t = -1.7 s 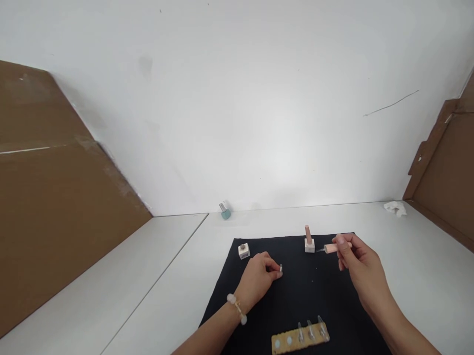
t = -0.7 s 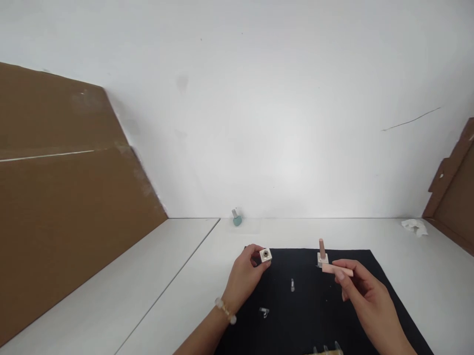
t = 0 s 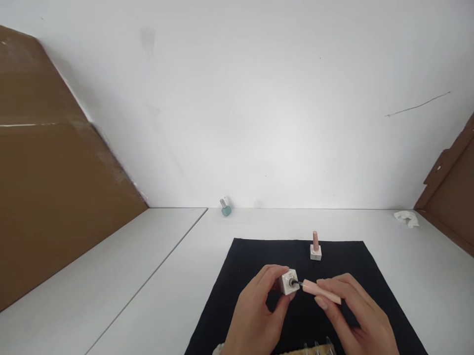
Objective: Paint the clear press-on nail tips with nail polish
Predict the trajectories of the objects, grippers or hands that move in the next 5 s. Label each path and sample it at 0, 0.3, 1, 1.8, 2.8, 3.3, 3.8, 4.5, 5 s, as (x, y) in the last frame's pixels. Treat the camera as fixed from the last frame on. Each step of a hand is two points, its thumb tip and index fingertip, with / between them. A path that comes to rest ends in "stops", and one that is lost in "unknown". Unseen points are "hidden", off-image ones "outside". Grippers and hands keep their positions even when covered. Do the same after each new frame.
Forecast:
white square nail polish bottle: (289, 282) (289, 282) (260, 250) (249, 249) stops
pink polish cap with brush: (320, 291) (317, 292) (258, 236) (246, 235) stops
white square polish bottle with purple label: (315, 253) (315, 253) (315, 253) (315, 253) (314, 254) (300, 287) (299, 302) (300, 302) (306, 307)
pink polish cap with brush: (315, 240) (315, 240) (315, 240) (315, 240) (314, 242) (309, 277) (320, 286) (319, 289) (332, 275)
left hand: (286, 288)/(294, 276) (280, 287)/(293, 271) (265, 252)/(262, 249) (248, 232)/(244, 223) (295, 295)/(307, 281) (304, 313)/(300, 274) (296, 320)/(302, 293) (296, 316)/(306, 296) (298, 322)/(307, 300)
right hand: (323, 297)/(316, 291) (317, 297)/(311, 291) (328, 272)/(322, 264) (331, 265)/(326, 258) (317, 257)/(316, 253) unknown

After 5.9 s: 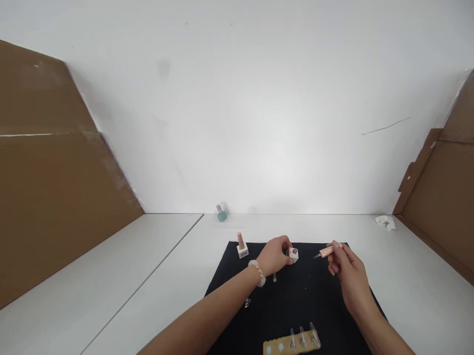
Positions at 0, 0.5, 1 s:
left hand: (297, 249)/(295, 241) (260, 256)/(260, 253) (243, 308)/(240, 314)

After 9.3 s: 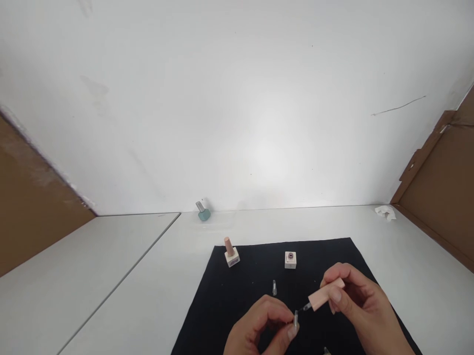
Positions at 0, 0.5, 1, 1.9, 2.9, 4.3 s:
pink polish cap with brush: (326, 294) (328, 294) (323, 321) (327, 298) (324, 302) (325, 292)
right hand: (324, 286)/(323, 288) (327, 287)/(329, 292) (319, 310)/(323, 315) (324, 291)/(327, 297) (321, 297)/(325, 300) (323, 285)/(327, 290)

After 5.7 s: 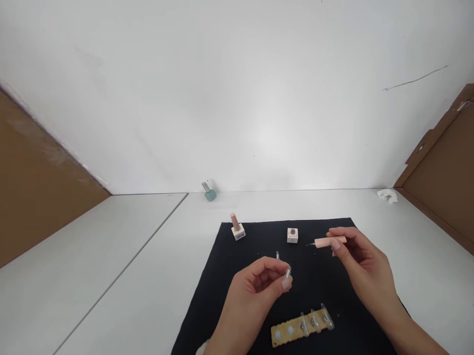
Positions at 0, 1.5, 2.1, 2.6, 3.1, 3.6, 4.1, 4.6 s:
white square polish bottle with purple label: (293, 235) (295, 232) (290, 247) (290, 249) (293, 254) stops
pink polish cap with brush: (330, 242) (345, 230) (326, 264) (325, 264) (319, 262) (324, 253) (323, 259) (322, 258)
clear nail tip on small stand: (287, 275) (268, 290) stops
left hand: (293, 278)/(290, 275) (304, 225)/(300, 217) (288, 252)/(296, 245) (287, 254)/(298, 244) (290, 258)/(303, 239) (300, 264)/(301, 251) (299, 263)/(302, 250) (298, 260)/(300, 249)
right hand: (332, 238)/(330, 235) (355, 224)/(343, 230) (335, 269)/(329, 267) (331, 268)/(325, 267) (325, 266)/(317, 265) (330, 254)/(324, 253) (330, 263)/(321, 258) (328, 262)/(321, 256)

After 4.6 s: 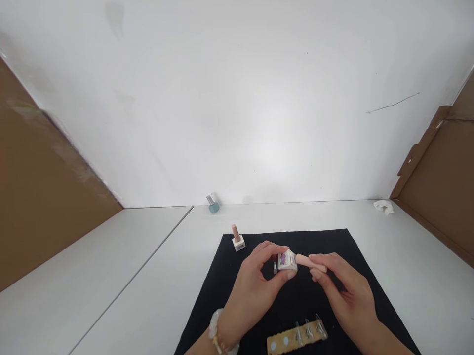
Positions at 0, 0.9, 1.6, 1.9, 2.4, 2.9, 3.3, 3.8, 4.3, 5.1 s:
white square polish bottle with purple label: (287, 261) (288, 261) (290, 265) (279, 244) (296, 245) (290, 247) stops
pink polish cap with brush: (310, 263) (312, 260) (314, 262) (334, 240) (339, 235) (332, 241) (327, 245) (323, 245) (313, 230) (310, 271)
clear nail tip on small stand: (275, 268) (275, 268) (275, 268) (275, 268) (275, 268) (275, 268) (276, 269) (274, 258) (273, 263) (293, 288)
left hand: (290, 267)/(293, 256) (289, 268)/(292, 257) (293, 273)/(294, 264) (283, 250)/(279, 243) (298, 238)/(295, 230) (253, 273)/(251, 280) (281, 264)/(278, 253) (281, 256)/(278, 260) (277, 264)/(277, 267) (289, 289)/(297, 298)
right hand: (316, 268)/(309, 262) (316, 259)/(310, 254) (315, 265)/(311, 260) (342, 235)/(333, 237) (346, 231)/(337, 234) (337, 237)/(330, 238) (330, 240)/(325, 241) (328, 240)/(321, 243) (319, 218)/(311, 233) (315, 268)/(308, 267)

